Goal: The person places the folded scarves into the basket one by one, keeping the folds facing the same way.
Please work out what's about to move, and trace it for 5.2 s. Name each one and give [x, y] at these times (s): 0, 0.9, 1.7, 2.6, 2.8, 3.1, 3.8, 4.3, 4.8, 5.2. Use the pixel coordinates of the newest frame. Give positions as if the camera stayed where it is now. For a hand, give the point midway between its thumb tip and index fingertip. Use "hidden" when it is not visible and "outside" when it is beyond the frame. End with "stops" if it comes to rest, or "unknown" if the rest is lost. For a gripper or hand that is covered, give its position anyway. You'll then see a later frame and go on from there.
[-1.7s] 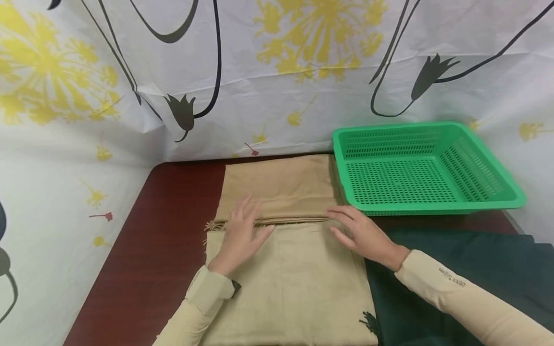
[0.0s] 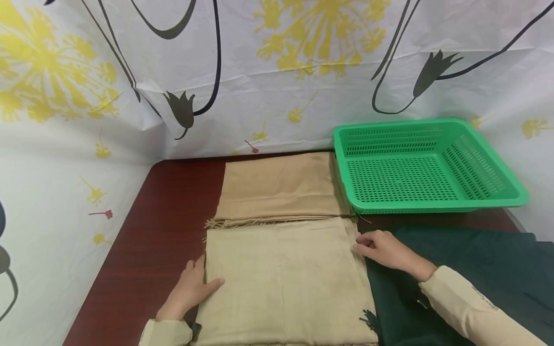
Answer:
right hand: [358, 245] [361, 242] [360, 241] [358, 255] [354, 255] [350, 258] [353, 260] [355, 262] [352, 258] [350, 262]

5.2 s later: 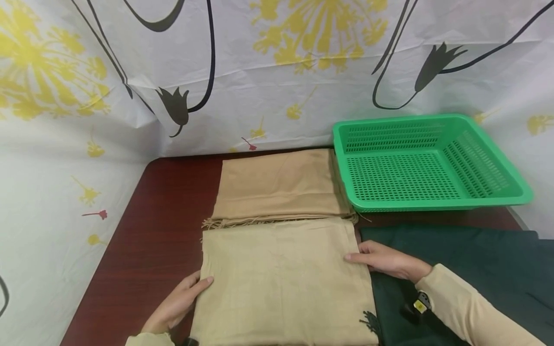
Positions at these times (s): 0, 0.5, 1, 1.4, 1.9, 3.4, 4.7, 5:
left hand: [218, 274] [220, 274] [219, 272] [217, 268] [219, 265] [214, 267] [206, 263] [205, 260]
right hand: [349, 261] [348, 262] [346, 260] [347, 256] [345, 250] [354, 253] [359, 254] [362, 253]

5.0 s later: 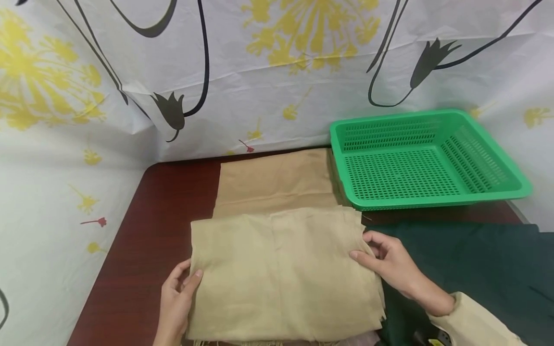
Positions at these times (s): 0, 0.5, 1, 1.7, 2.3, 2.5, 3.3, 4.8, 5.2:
light beige folded scarf: [282, 274] [288, 268] [293, 266] [302, 257] [312, 247] [317, 244] [334, 233] [363, 210] [374, 203]
left hand: [205, 263] [207, 264] [207, 260] [211, 253] [224, 240] [228, 237] [244, 223] [272, 205] [282, 196]
right hand: [362, 252] [368, 243] [376, 237] [389, 229] [402, 223] [408, 221] [425, 211] [461, 183] [473, 176]

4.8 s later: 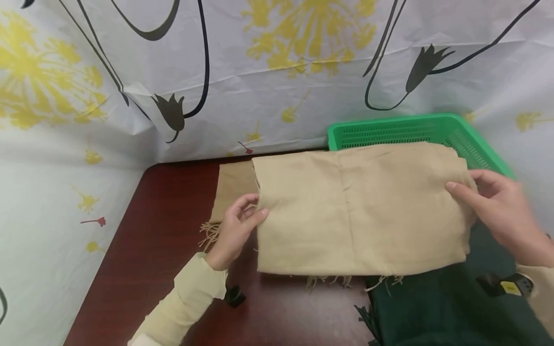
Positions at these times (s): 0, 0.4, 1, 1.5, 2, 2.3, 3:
light beige folded scarf: [359, 210] [370, 204] [382, 196] [388, 188] [397, 180] [402, 179] [408, 173]
left hand: [270, 205] [280, 197] [293, 188] [300, 179] [308, 172] [315, 170] [322, 161]
right hand: [454, 185] [466, 178] [478, 165] [484, 156] [492, 147] [496, 143] [502, 133]

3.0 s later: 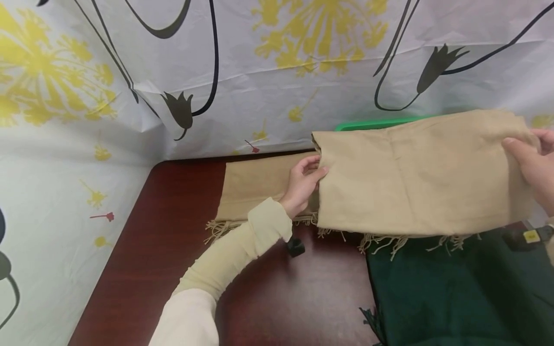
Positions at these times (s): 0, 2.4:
light beige folded scarf: [419, 176] [424, 162]
left hand: [330, 162] [356, 142]
right hand: [519, 135] [524, 112]

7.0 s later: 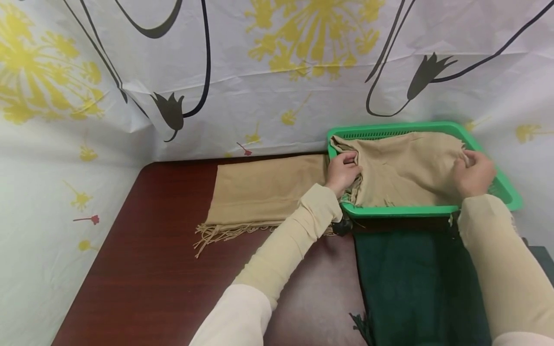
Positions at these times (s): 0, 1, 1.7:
right hand: [470, 154] [479, 152] [489, 141]

